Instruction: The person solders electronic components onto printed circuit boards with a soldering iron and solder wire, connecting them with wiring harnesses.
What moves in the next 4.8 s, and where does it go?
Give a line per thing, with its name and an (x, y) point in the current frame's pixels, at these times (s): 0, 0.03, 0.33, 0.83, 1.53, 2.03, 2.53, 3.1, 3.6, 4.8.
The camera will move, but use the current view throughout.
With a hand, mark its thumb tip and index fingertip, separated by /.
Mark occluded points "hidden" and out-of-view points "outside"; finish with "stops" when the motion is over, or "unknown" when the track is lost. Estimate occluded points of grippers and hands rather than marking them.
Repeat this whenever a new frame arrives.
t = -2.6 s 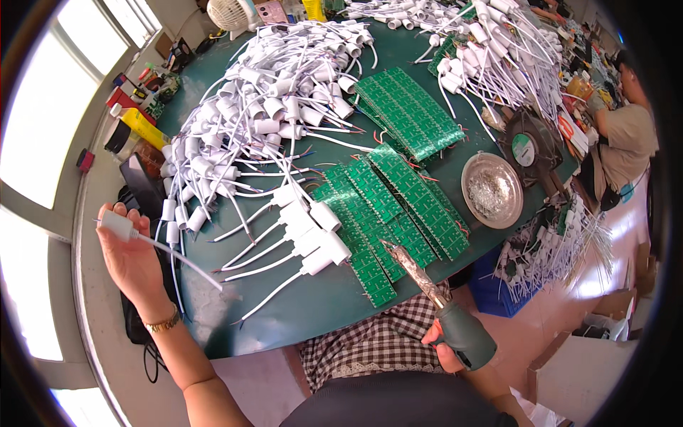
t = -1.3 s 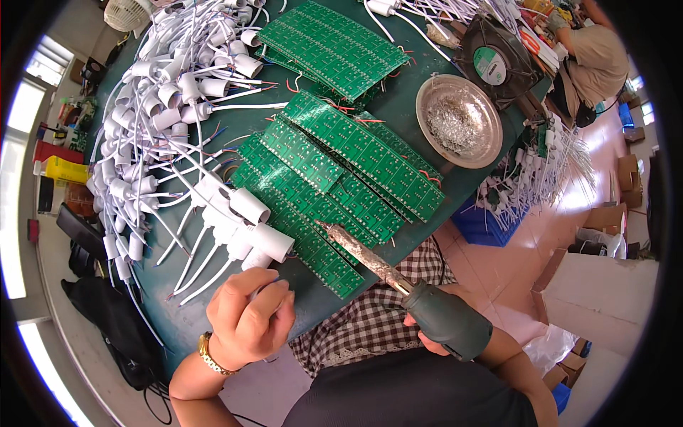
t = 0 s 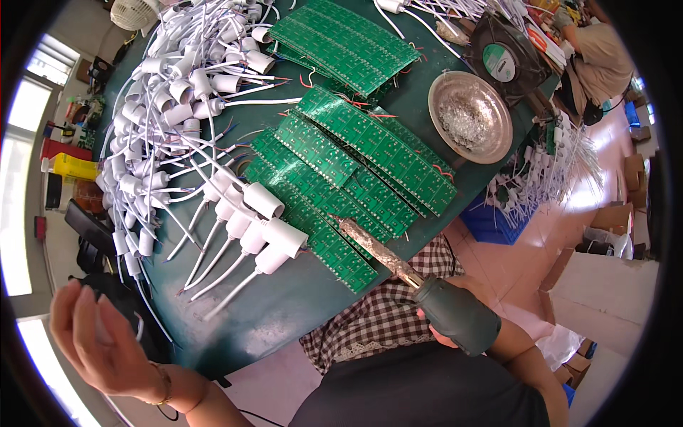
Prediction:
dark green soldering gun: (440, 302) (437, 300) (436, 303) (437, 304) (448, 301) (451, 297) (449, 311) (465, 309) (472, 304) (460, 308)
white lamp socket with cable: (105, 326) (122, 329) (288, 296) (284, 280) (281, 276) (293, 278) (297, 276) (300, 274) (302, 274) (306, 275)
left hand: (100, 298)/(87, 283) (125, 300)/(113, 288) (301, 284)/(292, 272) (308, 275)/(309, 265) (298, 275)/(299, 265) (310, 271)/(310, 267) (314, 270)/(314, 266) stops
right hand: (420, 309)/(415, 305) (418, 309)/(413, 306) (417, 310)/(410, 306) (421, 315)/(418, 304) (429, 326)/(424, 306) (437, 327)/(431, 315) (432, 339)/(428, 316) (447, 316)/(439, 304) (444, 321)/(436, 323) (434, 324)/(431, 312)

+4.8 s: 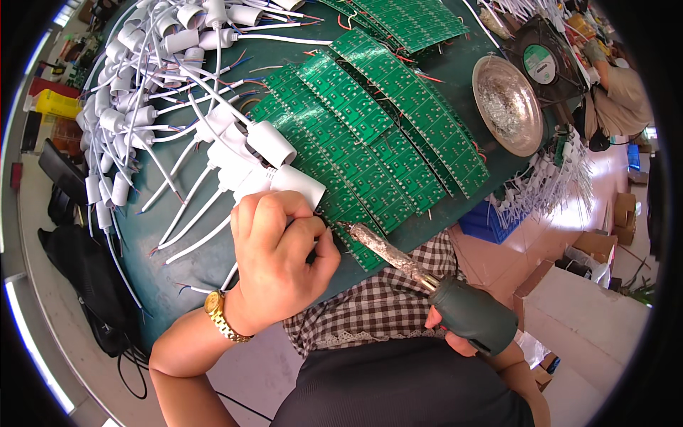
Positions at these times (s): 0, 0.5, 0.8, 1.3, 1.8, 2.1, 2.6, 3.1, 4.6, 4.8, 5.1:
dark green soldering gun: (456, 302) (462, 300) (457, 299) (464, 290) (472, 279) (485, 264) (493, 244) (490, 247) (434, 289) stops
white lamp socket with cable: (302, 243) (299, 242) (300, 241) (299, 239) (293, 232) (282, 222) (263, 205) stops
white lamp socket with cable: hidden hidden hidden hidden hidden hidden hidden (80, 177) (283, 239) (266, 223) (266, 228)
left hand: (314, 235)/(319, 230) (313, 234)/(317, 230) (314, 233)/(316, 231) (312, 230)/(316, 230) (318, 247)/(322, 224) (308, 227)/(327, 192) (149, 111)/(134, 91) (81, 159)/(66, 163) (296, 248)/(303, 241) (287, 234)/(294, 225) (281, 230)/(287, 224)
right hand: (427, 315)/(424, 301) (429, 327)/(432, 319) (430, 316)/(426, 303) (444, 323)/(436, 295) (444, 316)/(444, 277) (459, 310)/(455, 261) (473, 288)/(463, 250) (474, 288)/(462, 247) (441, 290)/(427, 311) (433, 292)/(428, 320) (418, 301)/(440, 318)

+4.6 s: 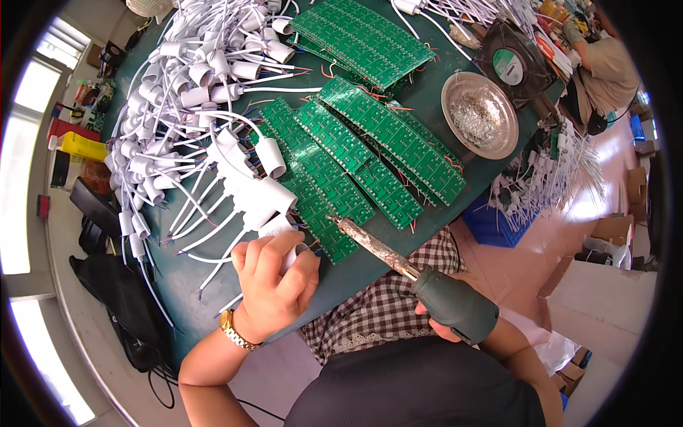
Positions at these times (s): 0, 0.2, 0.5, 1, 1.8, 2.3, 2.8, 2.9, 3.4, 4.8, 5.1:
dark green soldering gun: (438, 292) (437, 295) (437, 296) (427, 297) (446, 291) (455, 291) (441, 303) (439, 302) (461, 298) (469, 269) (452, 277)
white lamp socket with cable: (296, 256) (282, 244) (282, 248) (284, 254) (287, 255) (291, 254) (297, 257) (296, 257) (297, 255) (292, 253) (292, 253)
white lamp socket with cable: hidden hidden hidden hidden hidden hidden hidden hidden hidden (129, 173) (131, 212)
left hand: (308, 264)/(311, 255) (300, 253)/(304, 244) (295, 250)/(298, 243) (295, 250)/(293, 246) (300, 249)/(298, 246) (302, 248)/(300, 246) (308, 254)/(306, 250) (307, 253)/(306, 250) (307, 252)/(306, 248) (137, 168)/(125, 165) (139, 204)/(133, 191)
right hand: (444, 292)/(433, 313) (437, 296)/(435, 322) (426, 306)/(445, 318) (418, 320)/(424, 295) (431, 325)/(423, 304) (440, 323)/(429, 299) (430, 317)/(428, 319) (430, 312)/(426, 314) (434, 313)/(426, 306) (448, 301)/(447, 291) (431, 308)/(430, 284)

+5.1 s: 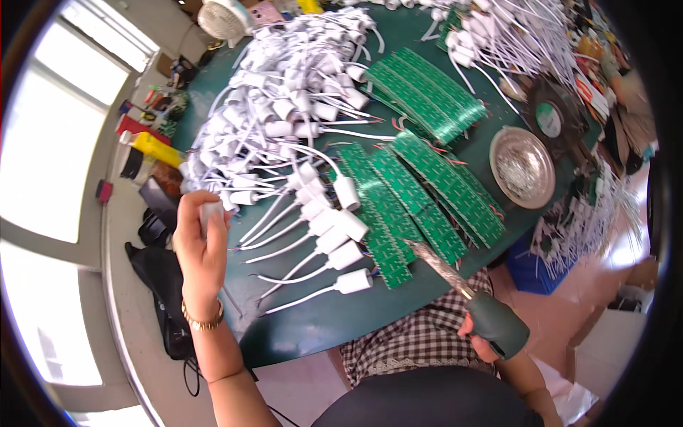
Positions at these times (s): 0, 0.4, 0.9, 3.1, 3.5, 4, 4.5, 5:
dark green soldering gun: (486, 313) (481, 321) (481, 337) (483, 341) (470, 348) (476, 345) (489, 344) (474, 345)
white lamp socket with cable: (211, 217) (353, 304) (349, 309) (344, 299) (347, 299) (350, 299) stops
left hand: (220, 212)/(217, 199) (365, 310)/(375, 298) (364, 294)/(369, 289) (359, 289)/(359, 286) (361, 292)/(363, 289) stops
right hand: (463, 339)/(465, 318) (457, 354)/(455, 325) (460, 367)/(455, 342) (465, 356)/(461, 350) (466, 362)/(458, 353) (462, 364)/(462, 347) (458, 355)/(460, 359) (459, 362)/(459, 359)

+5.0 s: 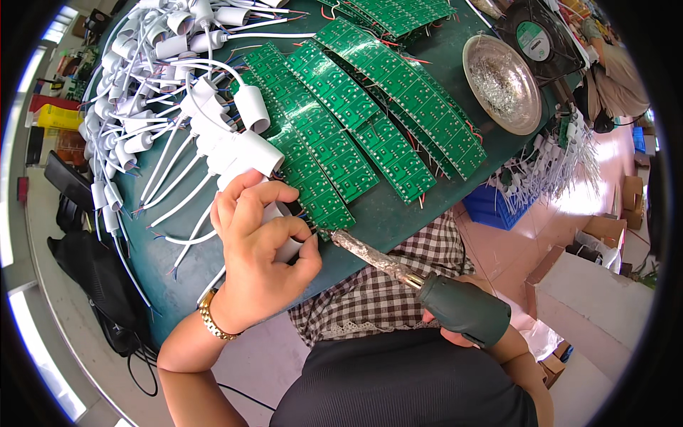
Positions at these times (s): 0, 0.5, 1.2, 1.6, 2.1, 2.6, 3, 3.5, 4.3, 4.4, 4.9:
dark green soldering gun: (445, 299) (461, 294) (460, 290) (488, 281) (528, 275) (547, 262) (576, 237) (607, 191) (596, 141) (598, 144) (600, 122)
white lamp socket with cable: (259, 189) (259, 189) (259, 189) (259, 189) (259, 189) (256, 245) hidden hidden hidden hidden hidden
white lamp socket with cable: (275, 212) (275, 212) (275, 212) (275, 212) (275, 212) (279, 269) hidden hidden hidden hidden hidden
white lamp socket with cable: (287, 249) (290, 246) (290, 239) (291, 228) (287, 228) (290, 264) (476, 239) hidden hidden hidden hidden
green circuit board strip: (295, 162) (295, 162) (295, 162) (295, 162) (299, 147) (264, 196) hidden outside outside stops
bunch of white wired lamp sockets: hidden hidden hidden hidden outside outside outside outside (210, 14) (198, 18) (134, 54)
left hand: (299, 243)/(299, 239) (297, 239)/(297, 240) (298, 237)/(297, 239) (303, 229)/(302, 229) (263, 75)/(247, 44) (206, 177)/(205, 141) unknown
right hand: (430, 322)/(428, 314) (433, 295)/(428, 307) (439, 323)/(432, 302) (465, 326)/(454, 274) (504, 321)/(495, 267) (525, 294)/(524, 252) (558, 254)/(563, 216) (597, 197)/(592, 175) (589, 162)/(573, 128) (590, 165)/(575, 132) (595, 149)/(575, 114)

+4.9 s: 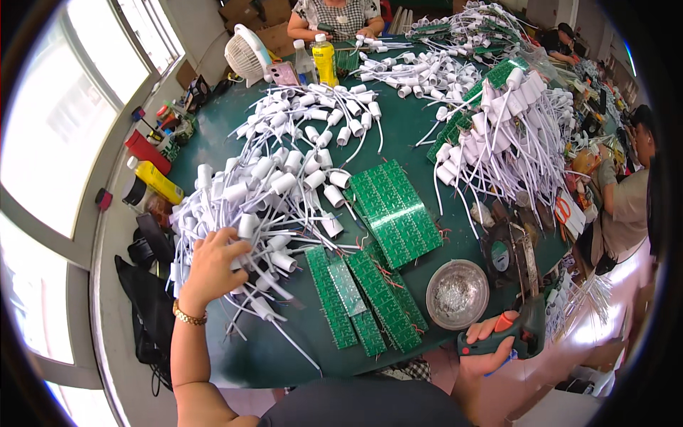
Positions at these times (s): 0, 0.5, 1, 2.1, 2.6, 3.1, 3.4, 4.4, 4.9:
dark green soldering gun: (530, 317) (515, 335) (494, 319) (484, 318) (473, 317) (422, 327) (402, 330) (390, 348) (395, 337)
white lamp socket with cable: hidden hidden hidden hidden (206, 267) (302, 300) stops
left hand: (241, 271)/(247, 254) (287, 316)/(293, 296) (272, 317)/(272, 314) (248, 236)/(235, 216) (216, 258)/(216, 249) (312, 301)/(307, 291) (312, 296)/(311, 294) stops
right hand: (514, 339)/(510, 312) (497, 358)/(492, 330) (480, 346)/(467, 317) (471, 347)/(458, 321) (459, 348)/(446, 321) (404, 359)/(400, 333) (382, 366)/(381, 337) (376, 378)/(375, 368) (377, 368)/(379, 353)

